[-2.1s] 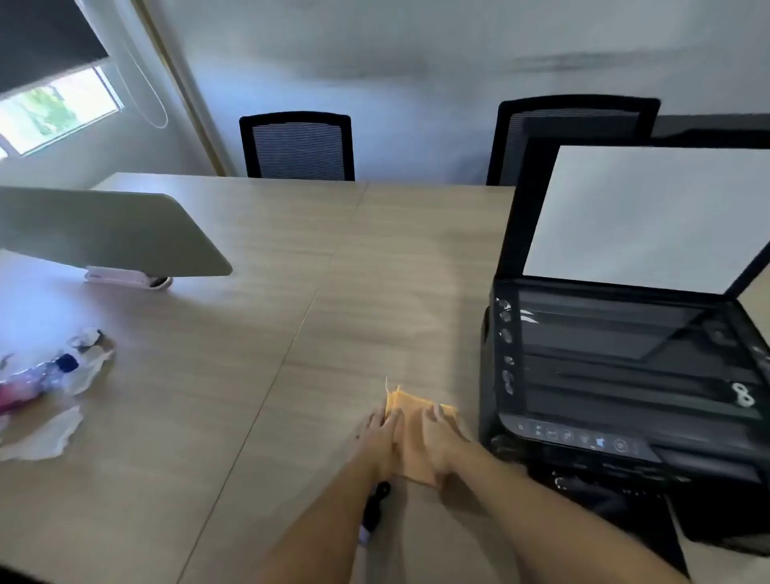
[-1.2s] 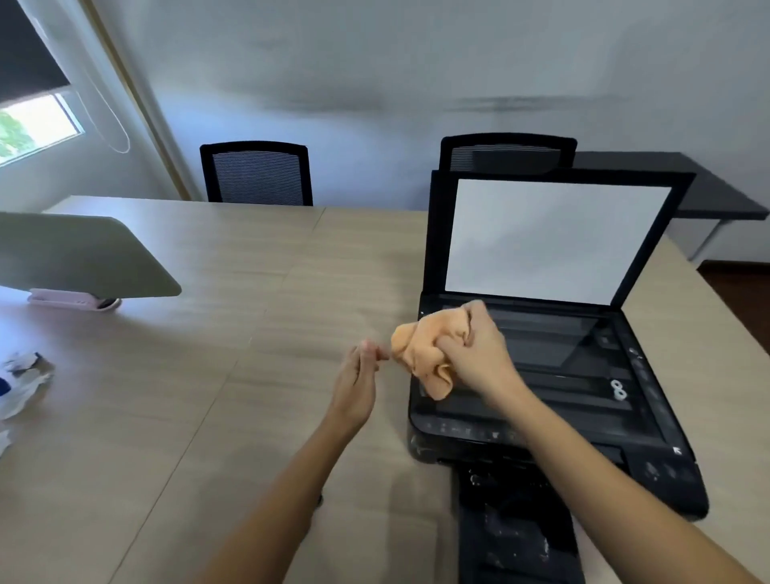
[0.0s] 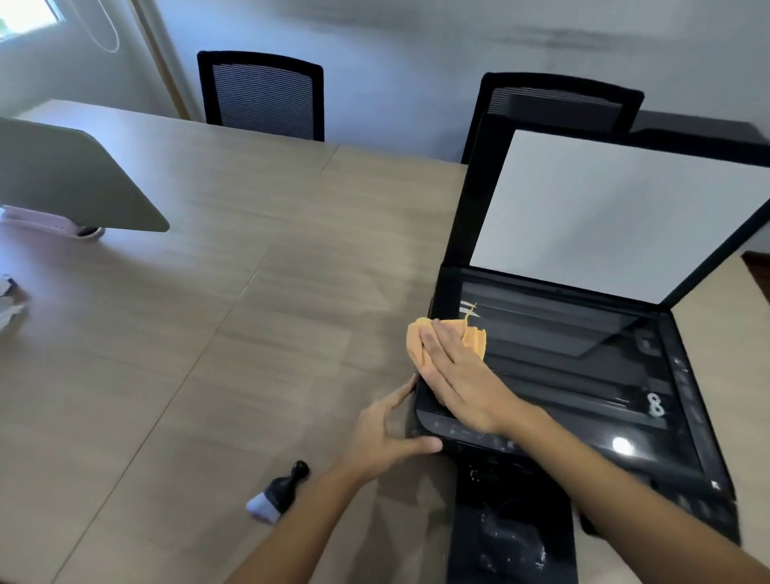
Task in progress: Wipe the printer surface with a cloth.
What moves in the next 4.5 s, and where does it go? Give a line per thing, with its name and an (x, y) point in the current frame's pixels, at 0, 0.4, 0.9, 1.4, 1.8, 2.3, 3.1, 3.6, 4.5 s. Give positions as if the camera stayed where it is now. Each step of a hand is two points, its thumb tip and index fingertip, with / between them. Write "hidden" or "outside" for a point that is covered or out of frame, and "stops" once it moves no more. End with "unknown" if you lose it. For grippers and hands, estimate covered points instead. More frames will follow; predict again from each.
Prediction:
orange cloth: (445, 343) (449, 394) (490, 414) (649, 441) (607, 433) (648, 399) (674, 337) (736, 499) (651, 358)
left hand: (442, 445)/(418, 378) (441, 445)/(419, 390) (437, 447)/(421, 386) (449, 378)/(444, 363) (451, 339)/(423, 335) (449, 348)/(420, 333) (451, 347)/(423, 343) stops
right hand: (425, 369)/(427, 327) (438, 426)/(435, 370) (475, 443)/(466, 395) (625, 454)/(621, 419) (597, 464)/(583, 421) (677, 426)/(663, 395) (656, 349)/(666, 326) (675, 504)/(690, 465) (650, 361)/(679, 349)

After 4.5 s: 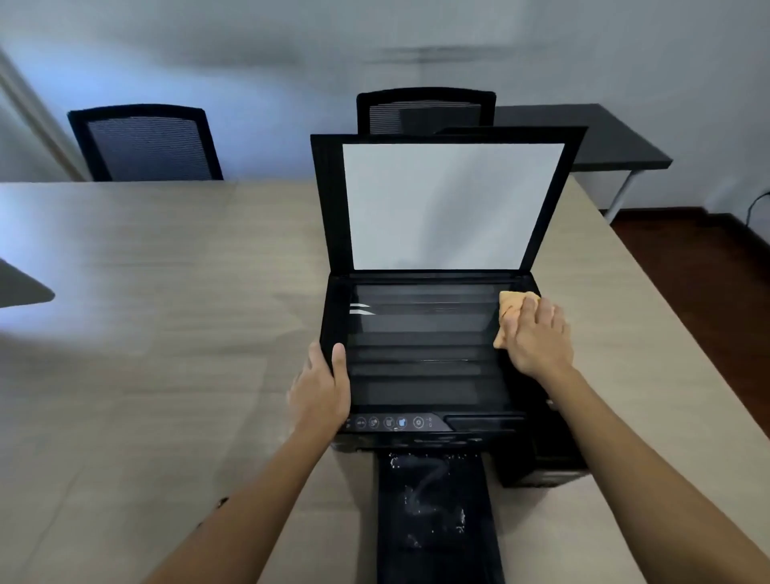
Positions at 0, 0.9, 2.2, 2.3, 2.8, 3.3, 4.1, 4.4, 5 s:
orange cloth: (517, 315) (404, 397) (318, 385) (304, 393) (312, 398) (313, 414) (411, 444) (385, 433) (501, 465)
left hand: (336, 347)/(320, 346) (317, 344)/(319, 343) (305, 402)/(312, 380) (307, 406)/(313, 396) (328, 402)/(328, 387) (307, 410)/(309, 405) (418, 416)/(382, 436) (393, 411)/(353, 435) (513, 448)/(518, 447)
right hand: (514, 318)/(538, 303) (397, 408)/(396, 391) (545, 362)/(542, 338) (540, 366)/(545, 339) (545, 372)/(551, 342) (542, 375)/(551, 343) (547, 375)/(554, 344) (545, 375)/(556, 344) (555, 368)/(561, 344)

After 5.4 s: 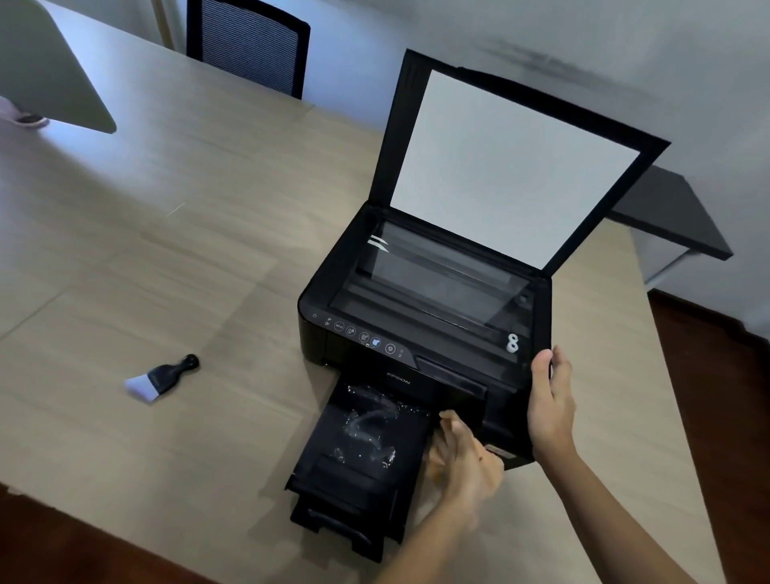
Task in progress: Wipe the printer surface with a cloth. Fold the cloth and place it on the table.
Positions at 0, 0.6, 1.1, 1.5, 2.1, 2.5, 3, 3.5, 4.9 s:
orange cloth: (448, 446) (488, 411) (441, 361) (308, 297) (294, 408) (187, 435) (136, 371) (102, 353) (115, 467)
left hand: (469, 412)/(449, 416) (543, 426)/(511, 380) (484, 391)/(466, 350) (332, 294)/(327, 280) (275, 374)/(286, 375) (224, 380)/(252, 330) (117, 362)/(154, 322) (69, 408)/(151, 348) (77, 434)/(67, 427)
right hand: (546, 352)/(554, 344) (568, 349)/(542, 348) (570, 348)/(550, 345) (559, 351)/(560, 347) (560, 353)/(562, 352) (218, 427)/(240, 371) (210, 365)/(191, 308) (164, 330)/(138, 277) (256, 440)/(226, 445)

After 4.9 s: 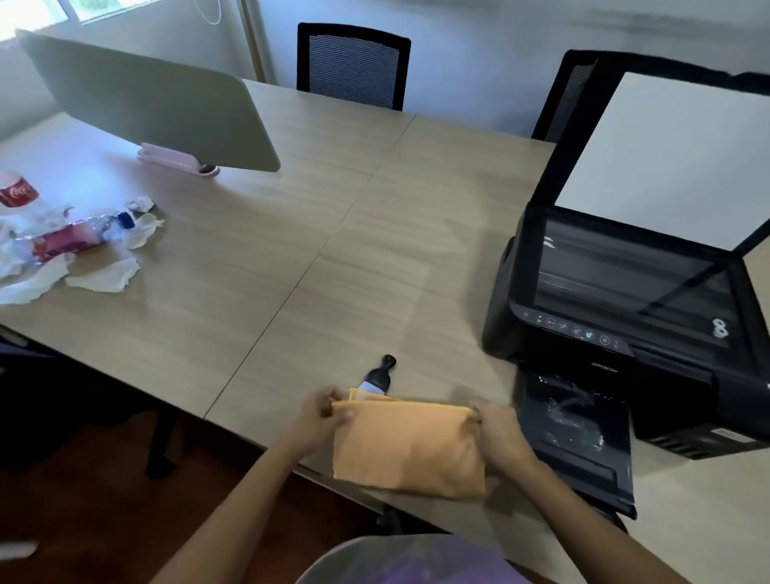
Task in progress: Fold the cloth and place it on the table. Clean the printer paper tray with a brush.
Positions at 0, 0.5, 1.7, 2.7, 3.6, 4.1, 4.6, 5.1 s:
orange cloth: (408, 446) (414, 442) (386, 413) (421, 308) (425, 313) stops
small black brush with white bristles: (378, 377) (378, 377) (378, 377) (378, 377) (554, 474) (643, 402) (601, 377) (576, 390)
left hand: (354, 421)/(343, 416) (372, 460)/(376, 443) (367, 417)/(368, 407) (386, 318)/(392, 310) (516, 447)/(529, 473) (515, 464)/(526, 475) (514, 463)/(519, 476) (514, 463)/(518, 474)
right hand: (485, 425)/(465, 430) (466, 425)/(478, 415) (406, 410)/(406, 407) (416, 342)/(410, 330) (563, 469)/(567, 471) (662, 415)/(651, 412) (607, 383)/(609, 391) (581, 393)/(581, 404)

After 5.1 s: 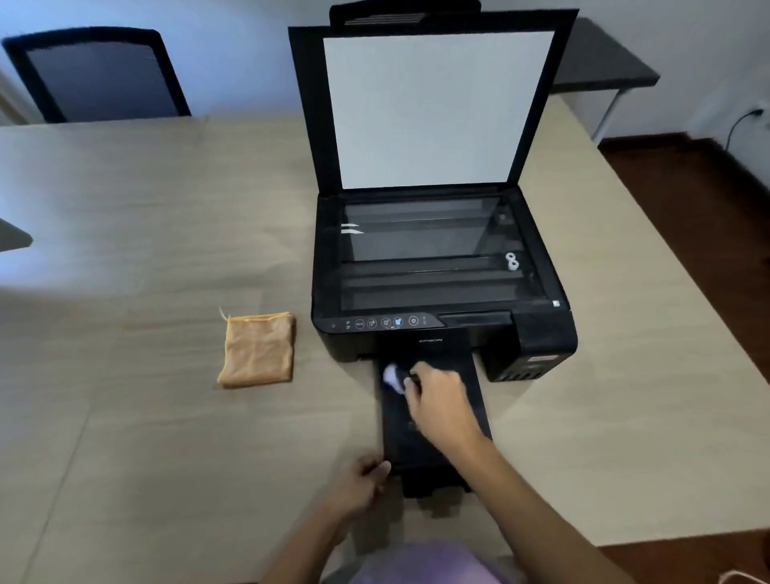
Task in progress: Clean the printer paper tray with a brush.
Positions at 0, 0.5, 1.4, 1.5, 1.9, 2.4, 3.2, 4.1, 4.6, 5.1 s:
small black brush with white bristles: (403, 380) (430, 390) (456, 435) (401, 460) (409, 464) (477, 459) (386, 398) (488, 465) (553, 507) (345, 446)
left hand: (387, 466)/(392, 476) (386, 464)/(392, 474) (388, 466)/(393, 473) (386, 466)/(397, 476) (386, 466)/(396, 481) (387, 470)/(392, 478) (384, 464)/(393, 473) (387, 465)/(392, 473) (385, 464)/(392, 474) (320, 436)/(341, 452)
right hand: (409, 380)/(416, 389) (441, 390)/(444, 397) (453, 418)/(460, 427) (415, 439)/(416, 444) (411, 433)/(415, 443) (480, 439)/(478, 436) (400, 399)/(395, 392) (528, 423)/(521, 417) (533, 456)/(522, 445) (361, 432)/(361, 445)

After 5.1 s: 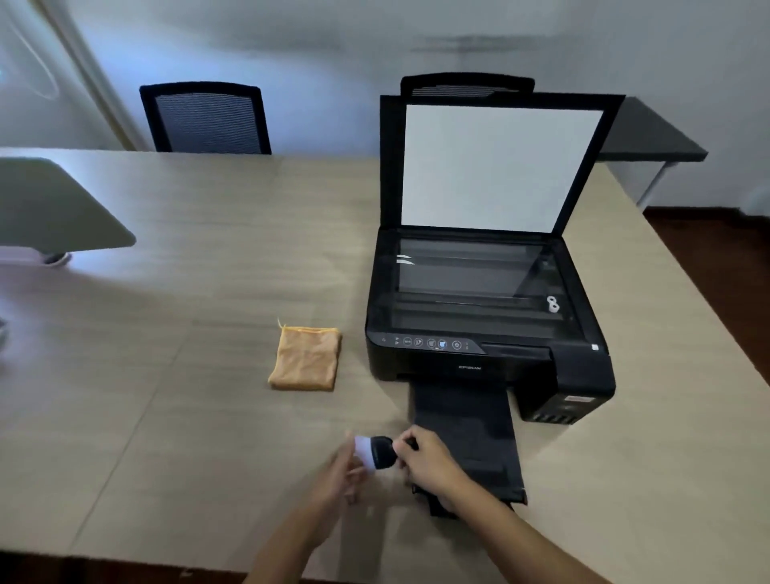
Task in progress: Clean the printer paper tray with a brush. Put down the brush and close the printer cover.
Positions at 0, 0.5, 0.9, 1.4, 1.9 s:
small black brush with white bristles: (383, 452) (290, 446) (300, 440) stops
black printer cover with white lining: (491, 165) (491, 165) (491, 165) (496, 163) (501, 193)
left hand: (359, 440)/(375, 460) (275, 457)/(279, 458) (311, 371)/(296, 353) (396, 105)/(370, 115) (390, 150)/(400, 163)
right hand: (396, 443)/(396, 454) (316, 448)/(311, 443) (429, 404)/(419, 401) (622, 137)/(635, 132) (642, 164)/(611, 170)

